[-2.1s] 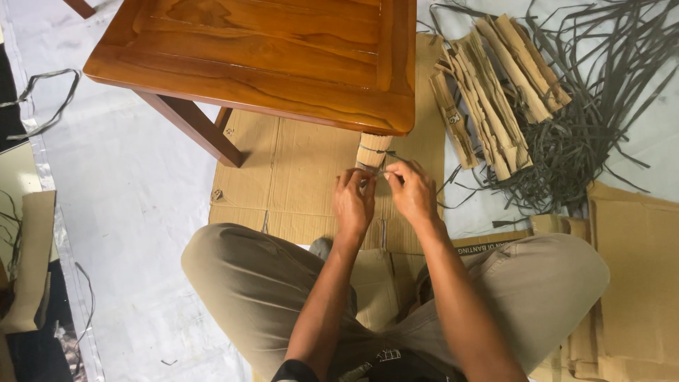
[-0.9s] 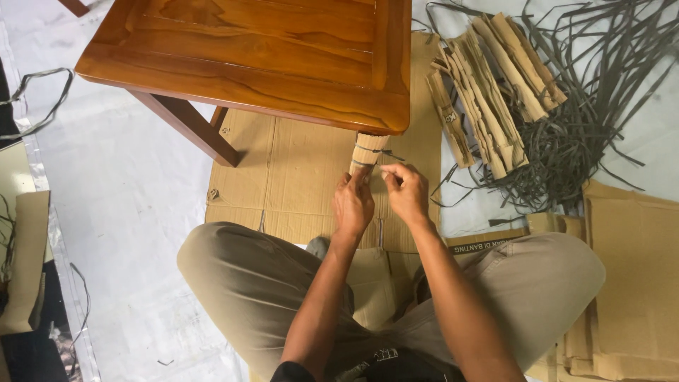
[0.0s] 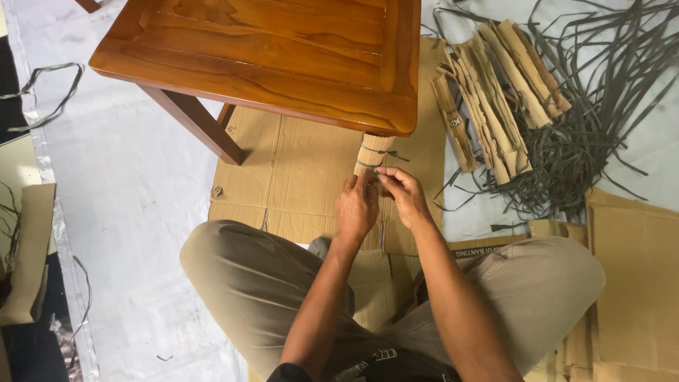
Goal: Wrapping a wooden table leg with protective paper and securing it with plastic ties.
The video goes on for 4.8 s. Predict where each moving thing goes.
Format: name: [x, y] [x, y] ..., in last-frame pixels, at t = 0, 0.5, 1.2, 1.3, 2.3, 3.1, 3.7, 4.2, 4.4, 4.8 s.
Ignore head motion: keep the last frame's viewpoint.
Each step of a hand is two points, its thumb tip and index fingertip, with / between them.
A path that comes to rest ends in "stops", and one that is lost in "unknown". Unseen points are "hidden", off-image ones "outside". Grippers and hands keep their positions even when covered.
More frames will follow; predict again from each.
left hand: [372, 187]/[374, 182] [378, 177]/[371, 185] [370, 173]/[369, 176] [371, 175]/[370, 175] [370, 179]/[370, 169] [368, 174]/[369, 171] [368, 174]/[368, 171] [379, 169]/[366, 174] [382, 176]/[371, 183] [395, 210]/[388, 212]
right hand: [380, 177]/[378, 168] [376, 177]/[372, 170] [378, 176]/[377, 172] [380, 174]/[384, 170] [379, 177]/[374, 170] [382, 174]/[385, 166] [393, 173]/[398, 168] [392, 184]/[392, 180] [406, 197]/[407, 193] [422, 209]/[426, 201]

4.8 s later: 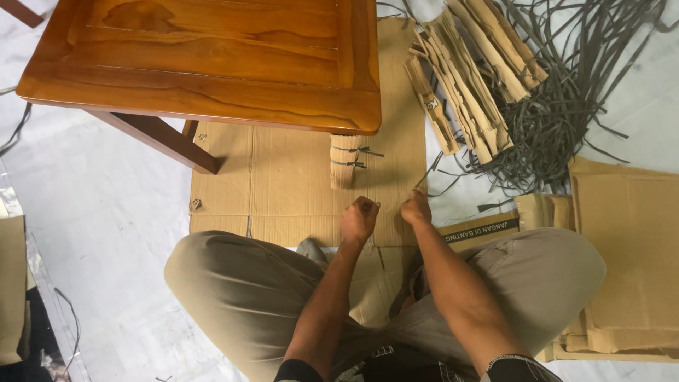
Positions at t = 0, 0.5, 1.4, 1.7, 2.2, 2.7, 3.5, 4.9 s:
dark plastic tie: [429, 194] [391, 209] [335, 158] [338, 164] [342, 184] [343, 206] [339, 203] [336, 201]
left hand: [378, 206]/[372, 209] [356, 200]/[356, 201] [323, 164]/[334, 145] [326, 165]/[327, 162] [332, 186]/[335, 190] [345, 194]/[344, 197] stops
right hand: [409, 200]/[412, 191] [363, 215]/[360, 210] [354, 160]/[353, 155] [360, 160]/[360, 157] [362, 186]/[364, 180] [356, 207]/[354, 202] [357, 202]/[352, 194] [353, 201]/[348, 192]

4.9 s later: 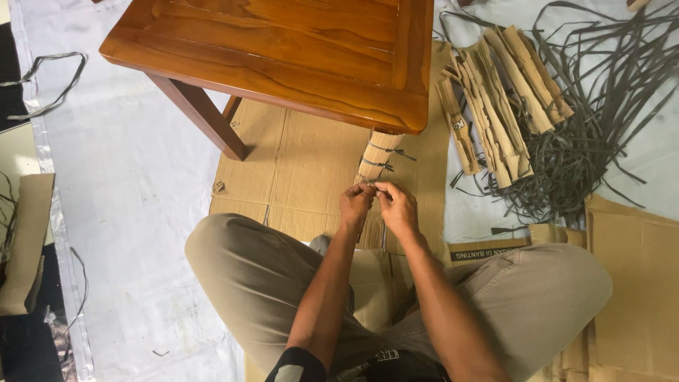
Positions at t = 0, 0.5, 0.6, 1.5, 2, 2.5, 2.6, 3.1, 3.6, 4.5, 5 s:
right hand: [379, 194]/[375, 185] [383, 196]/[372, 183] [385, 196]/[372, 185] [387, 198]/[380, 184] [384, 192]/[374, 186] [381, 190]/[377, 189] [380, 189]/[377, 187] [379, 186]/[381, 188] [379, 189]/[377, 187] [386, 177]/[388, 175] [387, 172]/[391, 173]

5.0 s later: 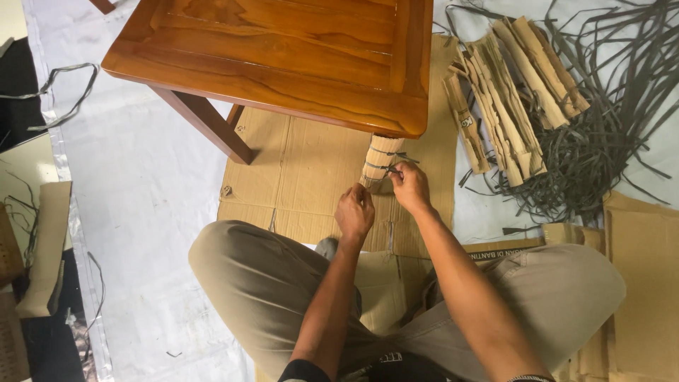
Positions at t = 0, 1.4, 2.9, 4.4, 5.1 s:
left hand: [365, 194]/[364, 199] [383, 197]/[384, 201] [376, 187]/[377, 187] [375, 192]/[376, 189] [373, 192]/[373, 191]
right hand: [390, 174]/[395, 175] [390, 199]/[388, 194] [383, 190]/[380, 187] [384, 194]/[378, 187] [393, 177]/[399, 174]

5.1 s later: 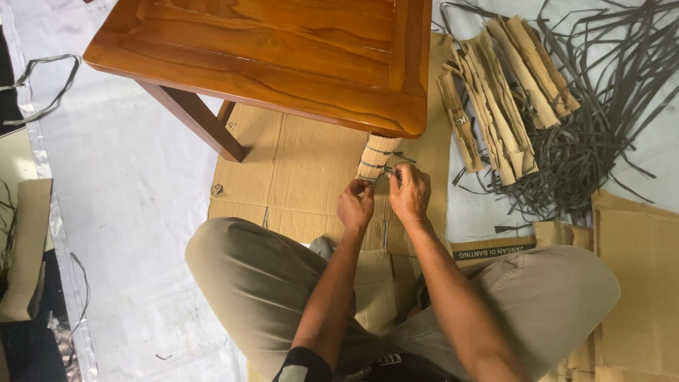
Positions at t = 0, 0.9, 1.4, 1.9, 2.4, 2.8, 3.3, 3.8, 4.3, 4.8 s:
dark plastic tie: [455, 180] [455, 180] [453, 175] [421, 174] [409, 188] [407, 192] [383, 173] [375, 177] [368, 180] [363, 188]
left hand: [368, 188]/[368, 188] [380, 182]/[382, 190] [392, 201]/[388, 203] [382, 194]/[378, 194] [369, 211]/[369, 209] [374, 232]/[377, 227] [349, 185]/[349, 173] [347, 173]/[358, 151] [342, 178]/[356, 162] [347, 187]/[347, 190]
right hand: [388, 174]/[394, 170] [428, 171]/[434, 166] [442, 188]/[448, 177] [393, 205]/[387, 197] [367, 231]/[363, 232] [406, 193]/[400, 193] [394, 180]/[391, 172] [382, 172]/[379, 172] [380, 175]/[379, 178] [381, 184]/[382, 183]

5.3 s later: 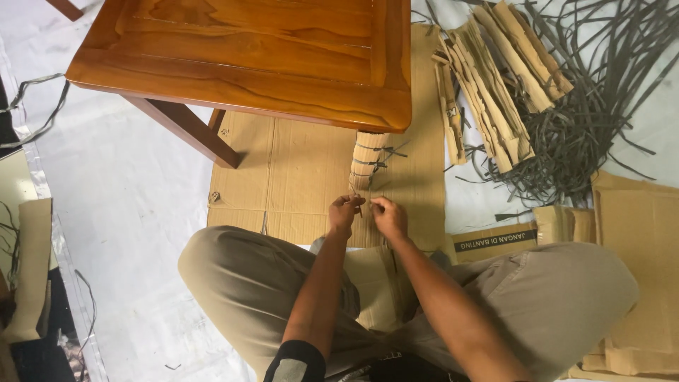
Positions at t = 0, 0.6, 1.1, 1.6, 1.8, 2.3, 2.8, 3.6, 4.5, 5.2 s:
right hand: [374, 206]/[371, 200] [369, 218]/[366, 209] [373, 205]/[368, 196] [372, 201]/[367, 198] [371, 199]/[368, 197] [370, 197]/[370, 193] [371, 202]/[365, 196] [379, 182]/[377, 182] [373, 196]/[366, 191] [370, 195]/[369, 190]

